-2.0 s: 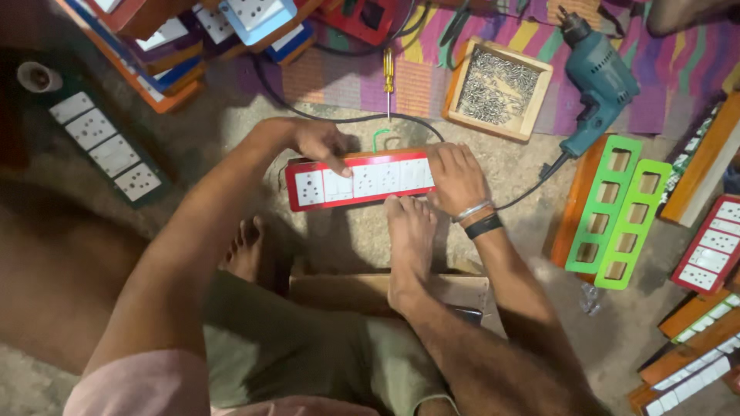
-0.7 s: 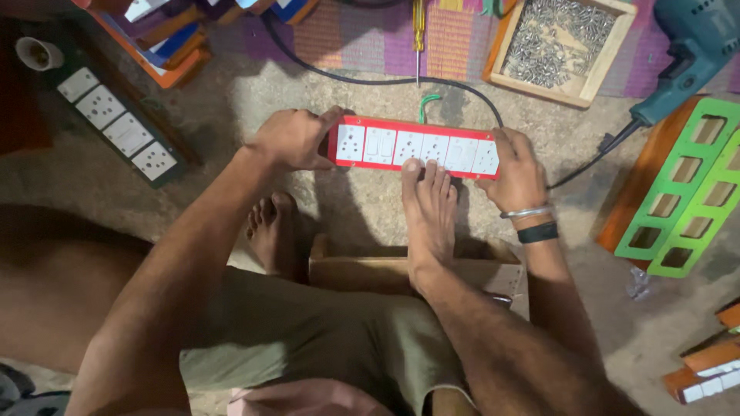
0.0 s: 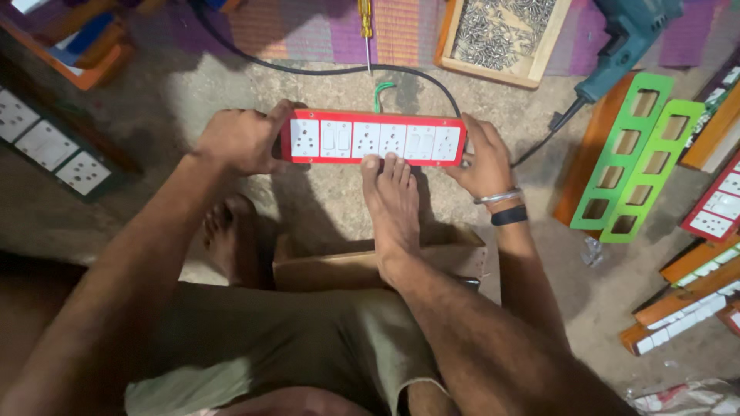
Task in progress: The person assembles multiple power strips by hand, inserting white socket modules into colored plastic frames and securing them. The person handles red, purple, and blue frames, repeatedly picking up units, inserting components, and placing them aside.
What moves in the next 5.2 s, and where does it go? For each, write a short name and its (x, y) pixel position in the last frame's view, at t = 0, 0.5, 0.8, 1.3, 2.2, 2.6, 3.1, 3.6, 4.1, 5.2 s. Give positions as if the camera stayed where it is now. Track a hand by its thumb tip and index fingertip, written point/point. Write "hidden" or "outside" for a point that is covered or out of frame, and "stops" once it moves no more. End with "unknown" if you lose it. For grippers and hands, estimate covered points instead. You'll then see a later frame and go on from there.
left hand: (287, 171)/(282, 111) (284, 167)/(287, 106) (292, 169)/(287, 105) (327, 123)/(294, 73) (351, 115)/(331, 119) (308, 165)/(300, 113) (308, 154)/(299, 116) (343, 107)/(320, 91) (354, 109)/(398, 117) (319, 146)/(319, 116)
right hand: (442, 164)/(461, 114) (442, 164)/(456, 115) (447, 164)/(462, 116) (447, 162)/(469, 111) (444, 138)/(447, 135) (463, 133)/(461, 128) (453, 127)/(455, 123) (467, 108)/(467, 102) (388, 157)/(382, 142) (449, 175)/(449, 170)

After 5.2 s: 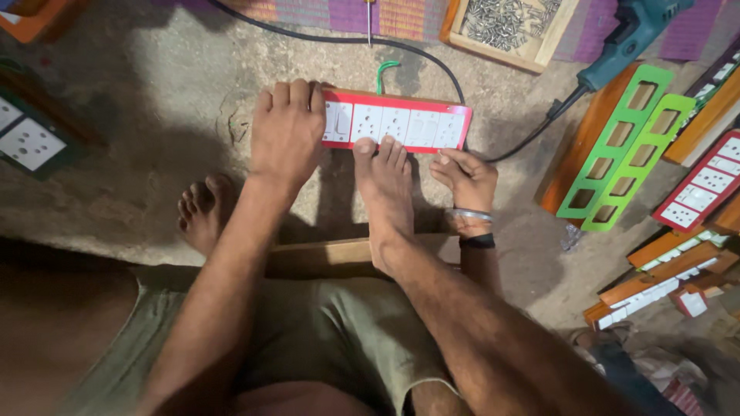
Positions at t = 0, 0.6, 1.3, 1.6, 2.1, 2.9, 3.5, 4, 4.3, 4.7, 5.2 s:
red power strip with six white modules: (380, 122) (377, 120) (372, 120) (375, 121) (371, 127) (371, 125) (378, 125) (372, 125) (361, 124) (367, 125) (382, 125)
left hand: (310, 124)/(311, 90) (312, 135)/(315, 83) (277, 125)/(273, 87) (284, 128)/(278, 92) (313, 77)/(332, 77) (308, 131)/(296, 80) (301, 127)/(301, 99) (296, 135)/(295, 91) (291, 130)/(290, 87) (310, 133)/(297, 96) (360, 82)/(388, 83)
right hand: (444, 160)/(443, 154) (364, 153)/(377, 152) (436, 150)/(451, 99) (447, 148)/(455, 108) (414, 128)/(418, 115) (364, 110)/(363, 102) (328, 99)/(328, 91) (313, 92)/(320, 94) (449, 38)/(455, 31) (500, 12)/(503, 6) (426, 98)/(423, 82)

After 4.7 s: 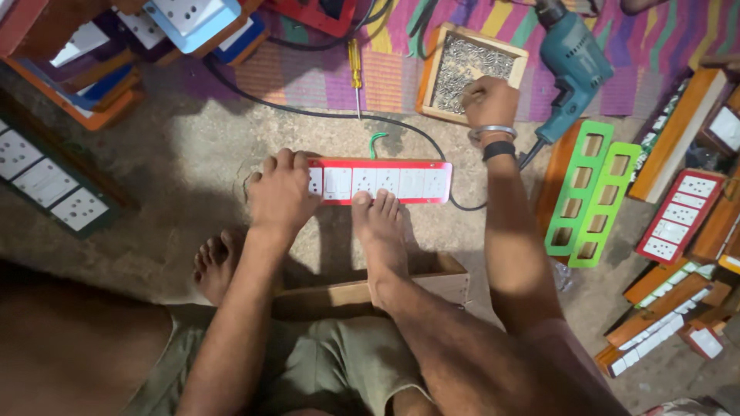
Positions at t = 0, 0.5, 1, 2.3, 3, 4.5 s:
left hand: (312, 189)/(301, 160) (353, 146)/(375, 146) (343, 161)/(362, 159) (299, 198)/(299, 191) (312, 204)/(306, 189) (315, 204)/(294, 199)
right hand: (462, 89)/(463, 85) (407, 156)/(404, 143) (344, 184)/(341, 176) (323, 204)/(325, 204) (329, 197)/(334, 200) outside

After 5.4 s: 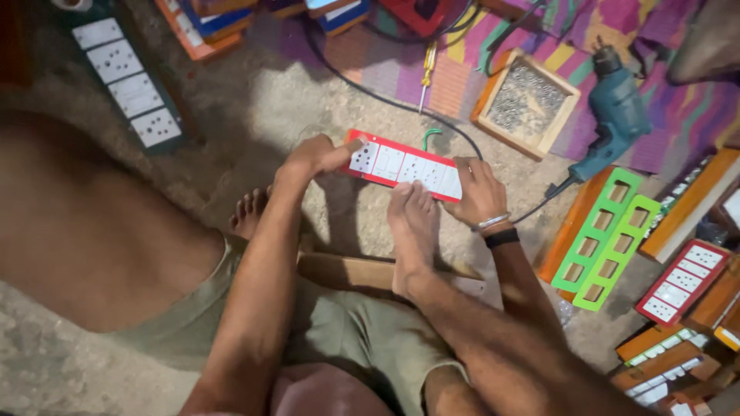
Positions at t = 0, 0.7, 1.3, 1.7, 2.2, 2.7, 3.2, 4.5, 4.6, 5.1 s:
red power strip with six white modules: (404, 168) outside outside stops
purple power strip with wooden base: (690, 205) (690, 205) (690, 205) (690, 205) (690, 205) (693, 196) (693, 197) (714, 227) (654, 237) (472, 165)
left hand: (363, 143)/(331, 163) (380, 134)/(364, 157) (377, 137)/(359, 148) (375, 147)/(357, 155) (391, 216)/(384, 204) (373, 216)/(369, 201) (375, 220)/(370, 204) (391, 204)/(389, 200) (380, 157)/(371, 158) (424, 175)/(399, 179)
right hand: (444, 198)/(456, 160) outside outside (646, 233)/(670, 249) (660, 213)/(708, 241) (634, 208)/(697, 222) (635, 212)/(710, 216) (702, 264)/(700, 267) (633, 284)/(633, 274) (440, 201)/(445, 177)

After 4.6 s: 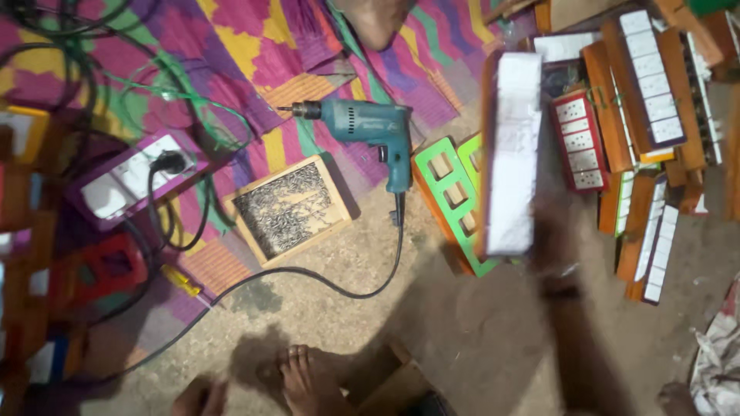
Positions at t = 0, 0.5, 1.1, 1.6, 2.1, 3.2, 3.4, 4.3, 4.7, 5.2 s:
purple power strip with wooden base: (512, 154) (292, 319) (261, 336) (263, 347) (256, 359) stops
left hand: (245, 351)/(240, 359) (256, 390)/(252, 394) (185, 371)/(172, 379) (161, 386)/(170, 402) (164, 403)/(166, 412) (175, 393)/(173, 404) (176, 392)/(174, 403) (173, 393)/(174, 406) (179, 392)/(181, 406) (171, 393)/(172, 406)
right hand: (538, 205)/(531, 196) (312, 352)/(299, 324) (317, 284)/(312, 268) (328, 300)/(333, 272) (327, 307)/(325, 284) (347, 325)/(313, 280) (337, 315)/(310, 280) stops

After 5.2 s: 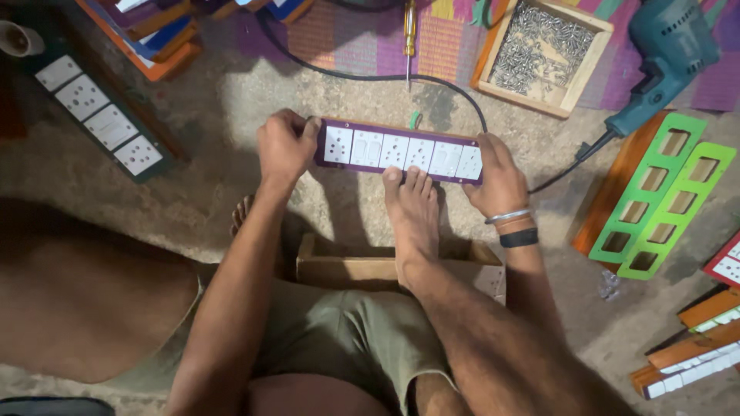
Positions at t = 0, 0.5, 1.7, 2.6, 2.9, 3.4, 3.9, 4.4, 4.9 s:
left hand: (316, 117)/(304, 129) (369, 118)/(399, 130) (326, 122)/(310, 122) (376, 113)/(402, 133) (384, 117)/(412, 137) (334, 113)/(313, 119) (326, 124)/(311, 128) (325, 121)/(312, 126) (380, 108)/(413, 135)
right hand: (467, 178)/(482, 133) (400, 156)/(395, 141) (474, 146)/(478, 140) (448, 140)/(450, 135) (399, 151)/(399, 142) (479, 181)/(483, 175) (456, 180)/(456, 176) (394, 177)/(421, 175) (443, 154)/(444, 143)

